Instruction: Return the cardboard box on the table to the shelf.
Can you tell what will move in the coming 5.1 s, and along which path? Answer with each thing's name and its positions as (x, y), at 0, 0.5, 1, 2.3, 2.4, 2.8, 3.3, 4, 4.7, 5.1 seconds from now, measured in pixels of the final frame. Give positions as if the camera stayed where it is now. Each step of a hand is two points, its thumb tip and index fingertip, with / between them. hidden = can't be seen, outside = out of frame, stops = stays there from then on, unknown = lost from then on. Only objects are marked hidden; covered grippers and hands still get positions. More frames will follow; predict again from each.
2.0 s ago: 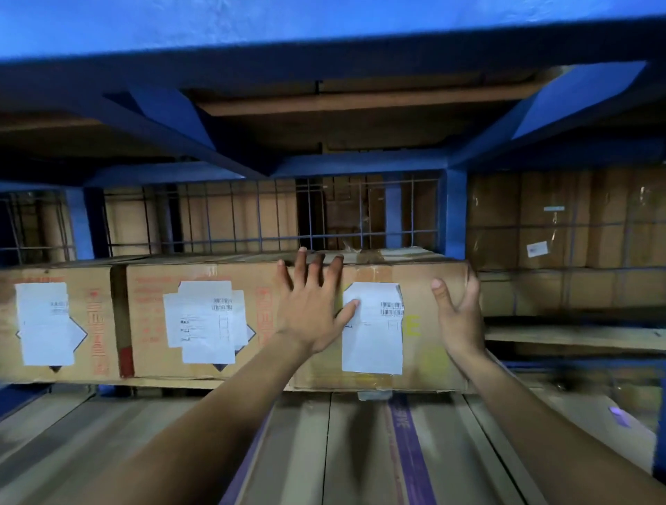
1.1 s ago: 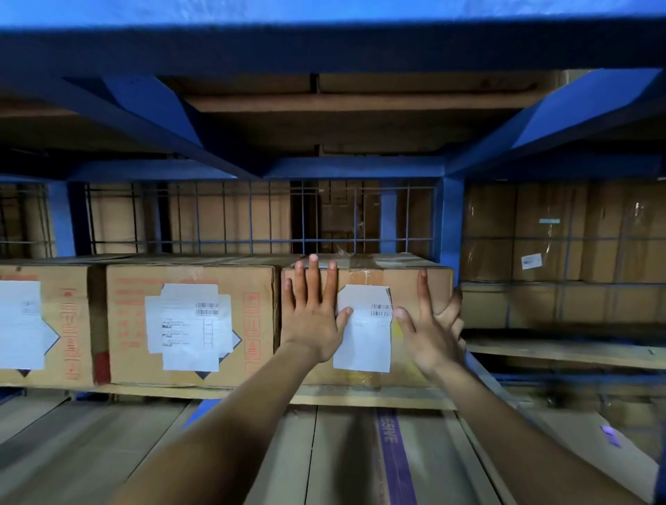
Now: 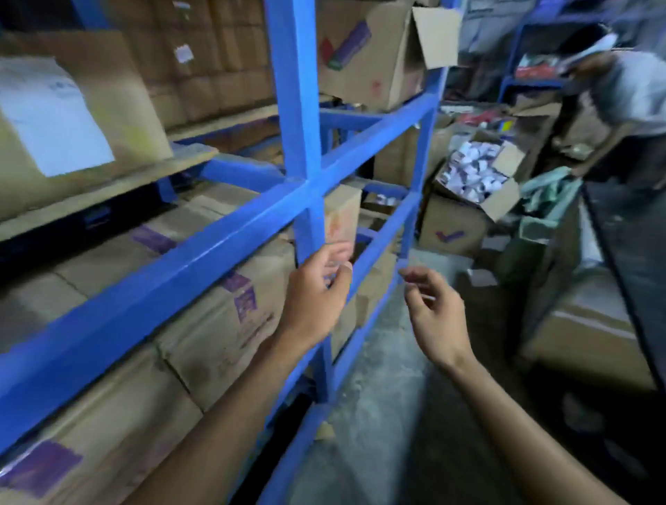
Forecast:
left hand: (346, 267)/(352, 251) outside unknown
right hand: (408, 285)/(398, 274) outside unknown

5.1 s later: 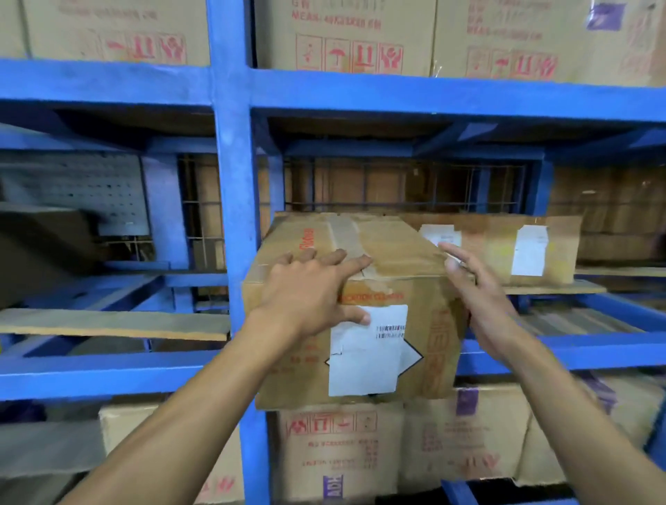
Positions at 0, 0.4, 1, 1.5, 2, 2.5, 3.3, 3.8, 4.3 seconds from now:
Glodway cardboard box with clear tape: (356, 310) (359, 307) (353, 304) (332, 309) stops
left hand: (375, 315)/(371, 248) (373, 294)/(363, 248) (329, 320)/(324, 281) (402, 450)/(420, 424) outside unknown
right hand: (441, 261)/(439, 240) (405, 333)/(436, 294) (396, 319)/(438, 288) (458, 422)/(464, 392) outside unknown

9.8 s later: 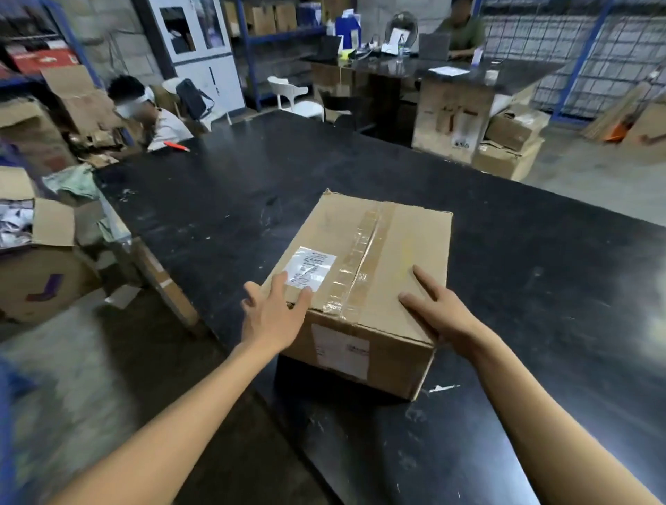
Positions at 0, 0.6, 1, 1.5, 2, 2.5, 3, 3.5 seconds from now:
cardboard box with white label on top: (362, 286) (331, 301) (187, 412) hidden hidden hidden hidden hidden
left hand: (307, 287)/(286, 274) (282, 292)/(263, 267) (107, 422)/(75, 388) unknown
right hand: (398, 293)/(413, 267) (371, 288)/(376, 263) (249, 371)/(250, 329) outside unknown

